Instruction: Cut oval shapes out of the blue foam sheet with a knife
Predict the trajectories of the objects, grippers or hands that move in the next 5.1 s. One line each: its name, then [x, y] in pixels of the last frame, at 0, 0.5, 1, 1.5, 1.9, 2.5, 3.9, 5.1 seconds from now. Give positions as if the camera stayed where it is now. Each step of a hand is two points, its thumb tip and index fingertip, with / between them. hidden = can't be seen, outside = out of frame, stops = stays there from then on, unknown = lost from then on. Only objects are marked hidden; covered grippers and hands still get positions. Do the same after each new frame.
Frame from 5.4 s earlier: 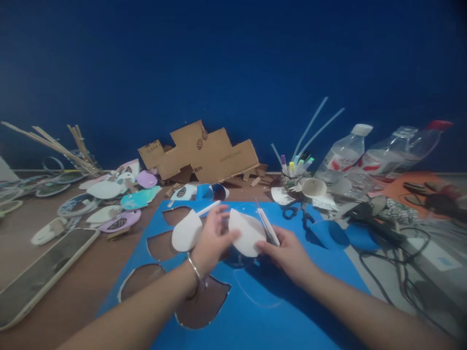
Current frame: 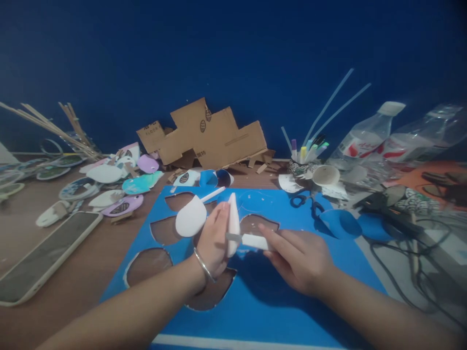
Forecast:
white craft knife: [255, 242] [258, 240] [276, 226] [285, 213] [284, 216] [292, 213] [290, 210] [294, 206]
white teardrop foam piece: hidden hidden [236, 226] [252, 230] [252, 231] [250, 230] [253, 223] [261, 205]
right hand: [271, 251]/[261, 227] [272, 249]/[262, 225] [268, 237]/[263, 229] [271, 221]/[274, 231] [268, 227]/[270, 231] [272, 225]/[273, 224] [274, 216]/[272, 221] [277, 213]/[278, 214]

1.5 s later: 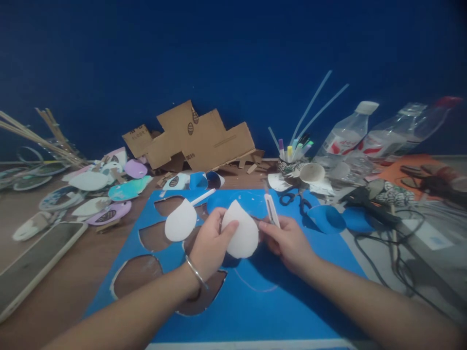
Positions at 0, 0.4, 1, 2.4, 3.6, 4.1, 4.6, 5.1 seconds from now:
white craft knife: [272, 213] [271, 215] [279, 212] [277, 209] [280, 205] [279, 206] [278, 206] [276, 210]
white teardrop foam piece: [240, 231] [239, 232] [237, 231] [239, 224] [247, 206] [246, 209] [246, 209] [243, 214]
left hand: [237, 219]/[233, 219] [237, 221]/[232, 219] [235, 218]/[232, 217] [238, 221]/[227, 211] [230, 214]/[230, 221] [238, 221]/[233, 211] [229, 211]/[229, 205] [230, 213]/[227, 220]
right hand: [259, 221]/[262, 231] [256, 228]/[259, 231] [260, 225]/[261, 224] [261, 216]/[260, 221] [264, 213]/[267, 213] [263, 215]/[266, 214] [262, 218]/[264, 216] [259, 222]/[261, 218]

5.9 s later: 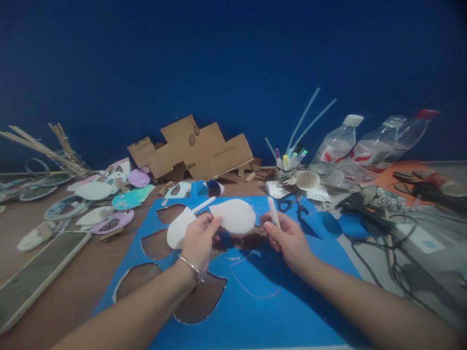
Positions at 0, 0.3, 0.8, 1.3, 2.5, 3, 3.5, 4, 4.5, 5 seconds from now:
white craft knife: [274, 214] [278, 208] [278, 210] [274, 212] [279, 214] [274, 211] [272, 211] [271, 209] [272, 202] [273, 201]
white teardrop foam piece: [234, 216] [213, 205] [200, 199] [206, 194] stops
blue teardrop foam piece: [205, 208] [205, 208] [205, 208] [221, 215] [181, 209] stops
left hand: [221, 216]/[220, 220] [209, 207]/[207, 204] [205, 209]/[199, 203] [231, 227]/[234, 225] [234, 233]/[229, 205] [233, 234]/[236, 207] [241, 252]/[246, 221] [237, 239]/[234, 210] [263, 241]/[262, 213] [225, 216]/[222, 205]
right hand: [265, 223]/[262, 222] [271, 215]/[267, 217] [271, 214]/[266, 217] [271, 212]/[265, 206] [279, 208]/[270, 205] [275, 207]/[265, 205] [274, 206]/[263, 203] [273, 207]/[262, 205] [273, 206]/[262, 205] [277, 205]/[265, 202]

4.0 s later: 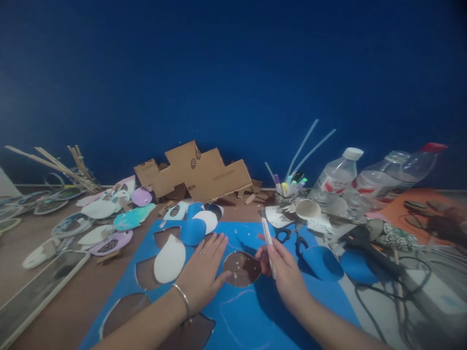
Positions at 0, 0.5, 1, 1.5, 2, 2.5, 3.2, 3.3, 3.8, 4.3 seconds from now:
white craft knife: [268, 243] [269, 236] [270, 235] [273, 236] [277, 239] [278, 254] [245, 206] stops
left hand: [231, 272]/[231, 240] [258, 278]/[259, 245] [221, 245]/[220, 232] [220, 263]/[221, 255] [223, 255]/[220, 256] [223, 256]/[221, 256] [226, 261]/[223, 258] stops
right hand: [269, 243]/[259, 236] [269, 241]/[260, 237] [273, 242]/[262, 234] [276, 242]/[281, 239] [281, 244]/[273, 231] [276, 250]/[273, 241] [239, 203]/[242, 208] [239, 203]/[241, 211] stops

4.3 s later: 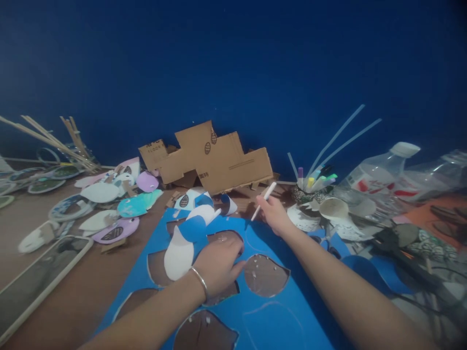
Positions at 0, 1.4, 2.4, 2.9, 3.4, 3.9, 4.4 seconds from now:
right hand: [258, 196]/[260, 206] [247, 212]/[252, 212] [247, 210]/[252, 214] [247, 212]/[252, 216] [246, 213]/[251, 218] stops

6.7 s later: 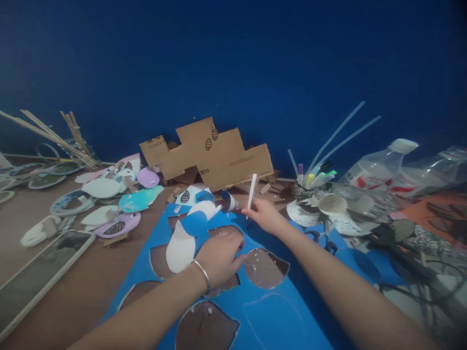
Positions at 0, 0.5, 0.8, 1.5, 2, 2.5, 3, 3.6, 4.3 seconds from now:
white craft knife: [251, 194] [252, 194] [252, 194] [257, 194] [260, 194] [263, 193] [266, 194] [269, 194] [272, 193]
right hand: [243, 210]/[246, 212] [244, 209]/[247, 212] [245, 209]/[247, 211] [247, 207]/[250, 210] [249, 206]/[252, 210] [251, 205]/[255, 210] [253, 204]/[258, 211] [256, 203]/[259, 210] [259, 201]/[263, 209]

